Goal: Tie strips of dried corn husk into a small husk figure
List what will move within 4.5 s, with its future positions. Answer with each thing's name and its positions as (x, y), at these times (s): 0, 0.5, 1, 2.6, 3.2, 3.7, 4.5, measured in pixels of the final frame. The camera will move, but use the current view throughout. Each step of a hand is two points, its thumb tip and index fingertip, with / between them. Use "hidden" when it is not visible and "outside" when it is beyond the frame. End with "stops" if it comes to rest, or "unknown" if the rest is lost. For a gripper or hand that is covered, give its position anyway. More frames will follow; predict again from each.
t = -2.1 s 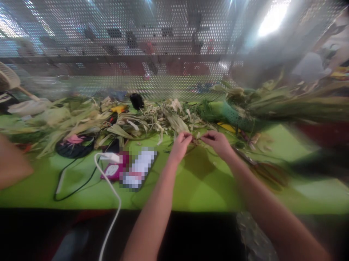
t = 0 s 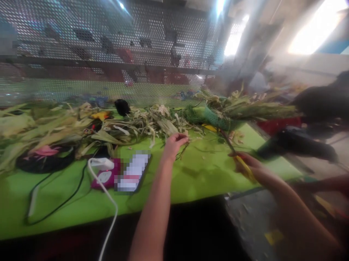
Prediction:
small corn husk figure: (185, 138) (187, 136) (188, 137) (184, 139) (185, 140) (194, 138) (195, 139)
yellow-handled scissors: (238, 157) (211, 157) (210, 156) (219, 161) stops
left hand: (189, 139)/(186, 138) (190, 138)/(188, 138) (191, 140)/(190, 139) (185, 135)/(180, 135) (185, 136)/(181, 138) (193, 138)/(191, 137) (196, 140)/(194, 138)
right hand: (236, 167)/(230, 156) (215, 156)/(205, 160) (213, 155)/(205, 160) (223, 160)/(216, 154) (194, 145)/(186, 140) (196, 143)/(197, 141) (196, 137)/(197, 136)

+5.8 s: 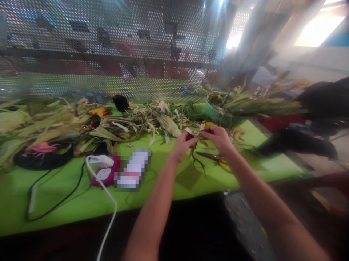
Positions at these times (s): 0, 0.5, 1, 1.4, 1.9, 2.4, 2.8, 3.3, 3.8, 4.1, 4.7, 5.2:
yellow-handled scissors: (218, 159) (218, 159) (218, 159) (221, 158) (224, 146) (215, 144) (215, 144) (214, 143) (216, 145) (221, 140) (216, 129) (212, 129)
left hand: (199, 139)/(197, 136) (200, 137)/(198, 139) (194, 134)/(193, 134) (191, 134)/(191, 135) (193, 134)/(193, 136) (196, 137)/(195, 137) (196, 136)/(196, 138) (196, 137)/(196, 138) (197, 138)/(197, 139) (197, 137)/(196, 138) (204, 142)/(200, 142) (201, 140)/(199, 140)
right hand: (199, 133)/(202, 134) (200, 135)/(201, 134) (216, 145)/(214, 144) (225, 163)/(221, 152) (223, 152)/(217, 145) (215, 150)/(209, 147) (215, 151)/(209, 147) (214, 151)/(209, 148) (214, 153)/(213, 149) (215, 147)/(215, 144) (207, 135)/(210, 128) (206, 137)/(208, 130)

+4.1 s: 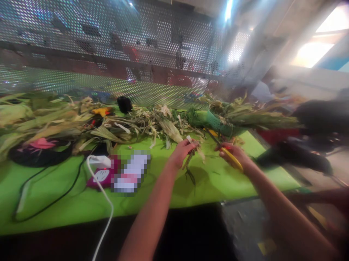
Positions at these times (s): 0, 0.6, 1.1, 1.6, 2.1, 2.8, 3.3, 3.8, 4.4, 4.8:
small corn husk figure: (196, 147) (201, 148) (202, 145) (203, 146) (198, 144) (201, 153) (202, 154) (193, 147) (197, 147) (197, 147)
yellow-handled scissors: (223, 149) (219, 137) (215, 138) (214, 141) (232, 151) (229, 156) (230, 156) (227, 143) (214, 136) (210, 136)
left hand: (199, 144)/(197, 144) (206, 149)/(201, 149) (203, 147)/(200, 147) (203, 148)/(201, 146) (200, 145)/(198, 144) (202, 153)/(202, 153) (202, 154)/(202, 154) (195, 142)/(190, 141) (201, 146)/(198, 144) (199, 144)/(197, 144)
right hand: (216, 155)/(215, 152) (209, 143)/(211, 136) (208, 144)/(209, 138) (206, 147)/(208, 140) (230, 162)/(227, 151) (229, 165)/(222, 155) (229, 166)/(224, 157) (218, 148)/(219, 143) (205, 142)/(208, 134) (202, 142)/(205, 135)

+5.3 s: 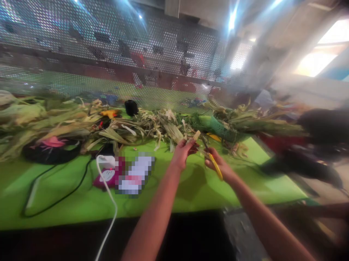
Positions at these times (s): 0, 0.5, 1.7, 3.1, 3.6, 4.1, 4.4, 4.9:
yellow-handled scissors: (210, 154) (207, 157) (217, 166) (213, 157) (213, 156) (214, 163) (214, 166) (212, 166)
right hand: (204, 162)/(204, 153) (201, 160)/(200, 153) (220, 170)/(217, 163) (210, 161)/(204, 154) (210, 160)/(204, 156) unknown

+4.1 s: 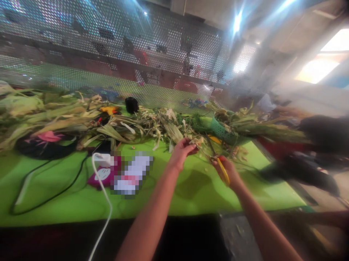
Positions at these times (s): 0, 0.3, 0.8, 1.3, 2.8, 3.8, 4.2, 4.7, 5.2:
left hand: (197, 146)/(194, 143) (197, 144)/(190, 141) (200, 147)/(194, 144) (200, 147)/(196, 147) (199, 150)/(196, 150) (198, 149)/(196, 148) (200, 152)/(199, 150) stops

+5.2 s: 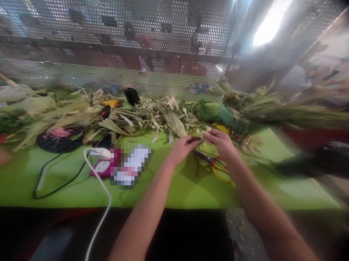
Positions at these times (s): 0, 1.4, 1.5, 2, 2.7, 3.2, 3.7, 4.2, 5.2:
small corn husk figure: (201, 139) (188, 136) (187, 136) (185, 134) (192, 138) (188, 137) (191, 137) (192, 138) (199, 142)
left hand: (201, 144)/(201, 141) (190, 134)/(185, 135) (188, 134)/(184, 135) (187, 132)/(182, 134) (192, 137)/(188, 137) (189, 134)/(184, 136) (191, 136)/(188, 136) (192, 137)/(188, 137) (200, 145)/(198, 145)
right hand: (203, 135)/(207, 141) (193, 145)/(194, 145) (197, 142)/(197, 144) (198, 139)/(198, 142) (199, 139)/(200, 140) (192, 146)/(196, 139) (202, 141)/(197, 140) (200, 142)/(197, 141) (199, 137)/(201, 138)

